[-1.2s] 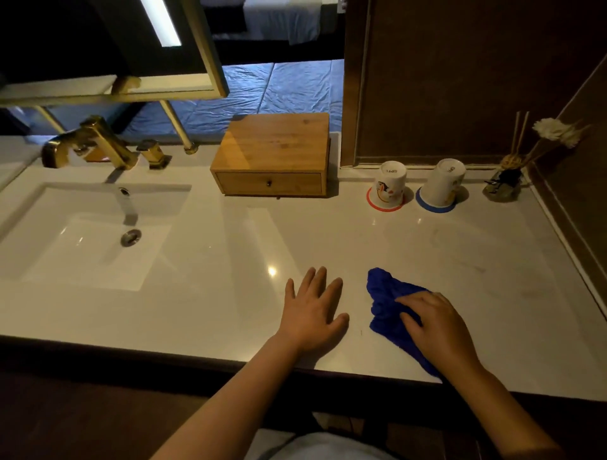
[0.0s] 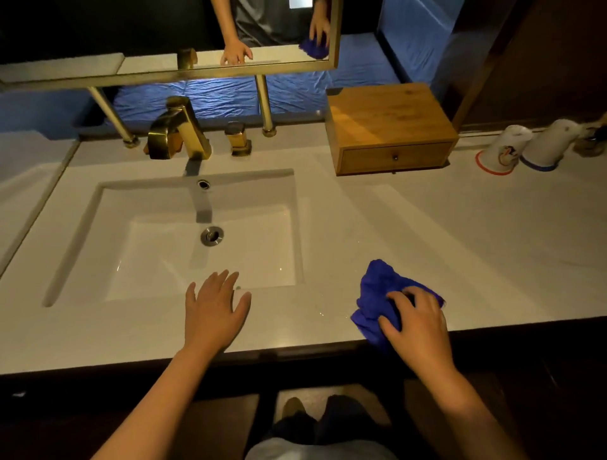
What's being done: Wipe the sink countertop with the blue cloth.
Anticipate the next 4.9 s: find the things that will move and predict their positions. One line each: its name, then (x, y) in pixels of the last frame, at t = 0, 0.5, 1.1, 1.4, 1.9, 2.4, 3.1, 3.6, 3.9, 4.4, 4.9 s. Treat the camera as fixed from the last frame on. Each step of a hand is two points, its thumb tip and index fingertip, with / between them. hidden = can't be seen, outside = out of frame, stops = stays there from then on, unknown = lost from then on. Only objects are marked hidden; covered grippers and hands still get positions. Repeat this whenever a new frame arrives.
blue cloth: (389, 300) (381, 300) (290, 294) (260, 288) (376, 256) (407, 268) (301, 243) (401, 229) (323, 212) (324, 217) (316, 196)
left hand: (246, 292)/(237, 272) (245, 290)/(236, 274) (225, 285)/(213, 263) (223, 285)/(212, 264) (241, 277)/(222, 256) (260, 269)/(242, 252) stops
right hand: (384, 311)/(390, 291) (346, 307)/(382, 268) (266, 307)/(285, 278) (238, 278)/(251, 278) (381, 249)/(391, 232) (376, 260)/(408, 237) (289, 232)/(299, 207) (387, 219)/(403, 200) (310, 208)/(315, 187) (322, 193)/(324, 180) (298, 196)/(311, 176)

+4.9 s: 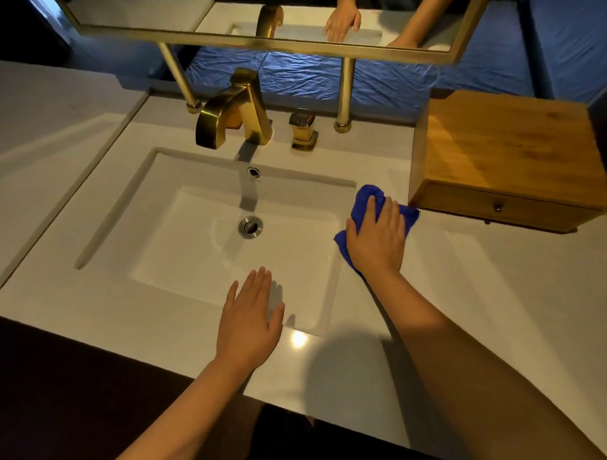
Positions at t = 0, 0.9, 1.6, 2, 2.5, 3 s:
blue cloth: (374, 226) (303, 279) (570, 422) outside outside outside
left hand: (278, 300)/(268, 268) (272, 295)/(260, 263) (395, 371)/(380, 311) (474, 404)/(440, 337) (473, 400)/(439, 336) (470, 398)/(438, 335)
right hand: (351, 221)/(375, 199) (294, 278)/(293, 256) (560, 423)/(563, 364) outside outside outside

